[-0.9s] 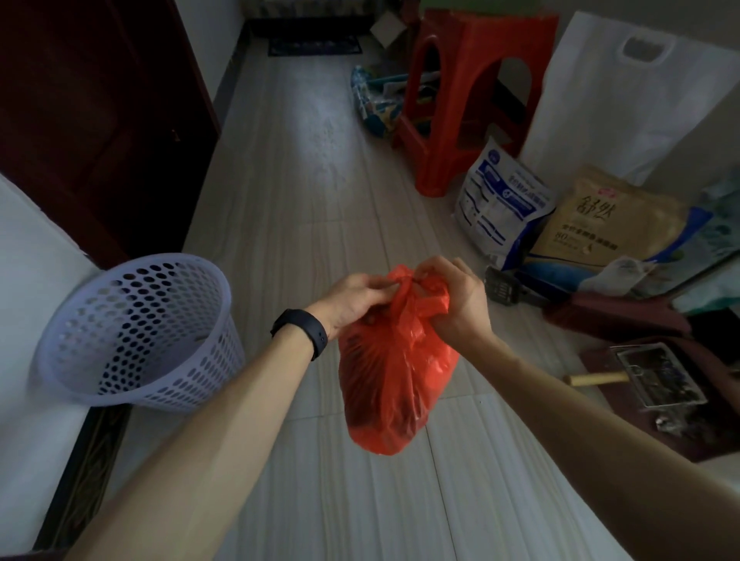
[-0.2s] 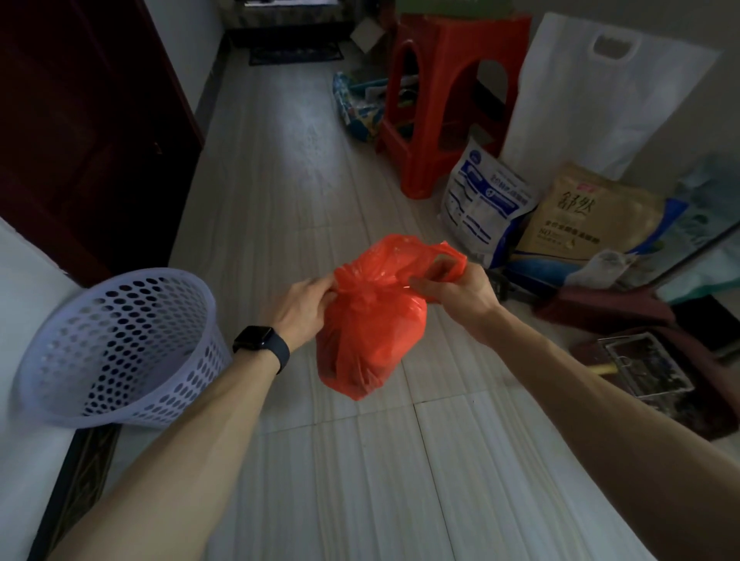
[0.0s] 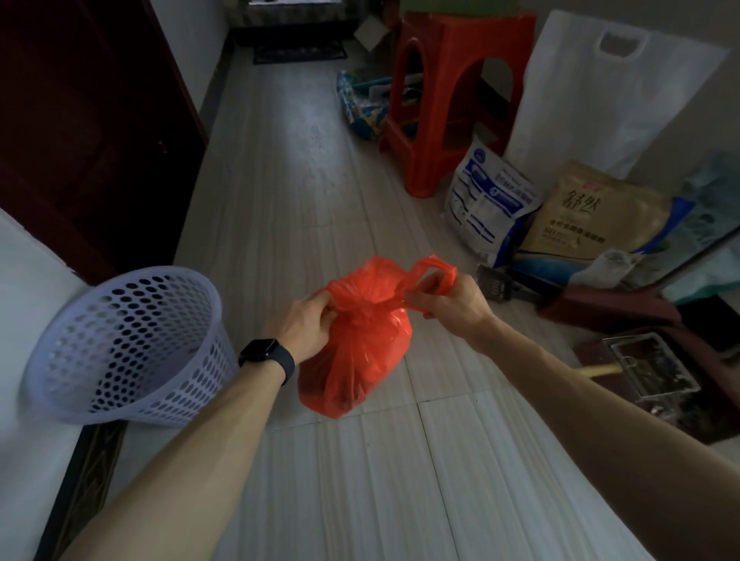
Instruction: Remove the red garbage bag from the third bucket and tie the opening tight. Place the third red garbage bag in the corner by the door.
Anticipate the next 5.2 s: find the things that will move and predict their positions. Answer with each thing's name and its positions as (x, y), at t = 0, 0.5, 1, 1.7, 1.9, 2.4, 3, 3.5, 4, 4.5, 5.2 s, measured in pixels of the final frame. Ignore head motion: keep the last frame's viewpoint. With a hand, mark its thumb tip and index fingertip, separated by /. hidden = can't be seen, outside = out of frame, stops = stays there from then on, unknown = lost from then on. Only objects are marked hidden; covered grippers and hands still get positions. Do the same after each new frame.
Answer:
red garbage bag: (358, 341) (360, 393) (369, 406) (365, 394) (359, 384) (575, 136) hidden hidden hidden hidden hidden
left hand: (333, 310)/(337, 303) (355, 349)/(348, 356) (382, 358)/(378, 362) (376, 371)/(372, 350) (357, 391)/(352, 359) (431, 149)/(416, 204) unknown
right hand: (404, 299)/(415, 300) (405, 286)/(403, 299) (395, 290)/(398, 311) (376, 307)/(391, 327) (375, 333)/(390, 348) outside/(732, 132) unknown

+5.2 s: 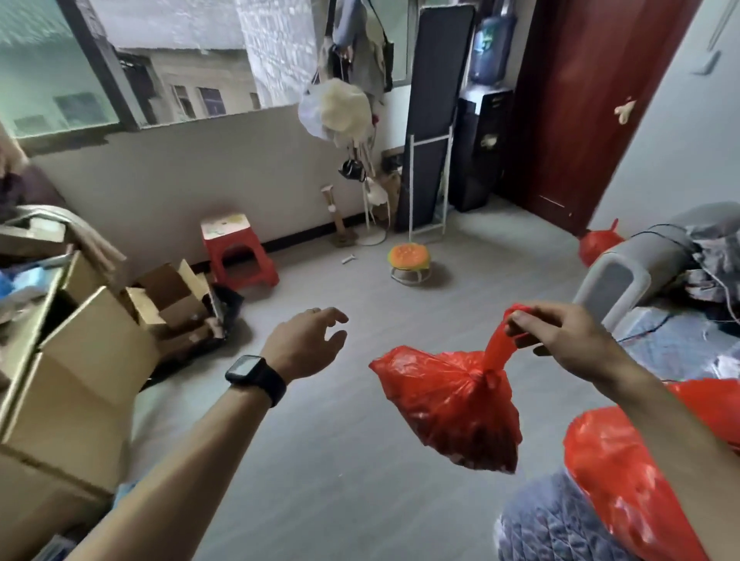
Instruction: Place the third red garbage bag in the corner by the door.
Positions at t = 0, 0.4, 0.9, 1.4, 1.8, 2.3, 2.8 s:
red garbage bag: (454, 406) (483, 254) (510, 194) (536, 154) (576, 149) (612, 163) (628, 206)
left hand: (344, 331)/(346, 318) (414, 225)/(415, 222) (466, 168)/(468, 168) (515, 140)/(518, 142) (557, 129)/(559, 130) (619, 128)/(628, 127) (656, 157)/(673, 145)
right hand: (513, 314)/(504, 323) (508, 214)/(505, 223) (533, 169)/(531, 173) (560, 143)/(556, 148) (589, 142)/(588, 148) (623, 164)/(620, 170) (636, 206)/(635, 213)

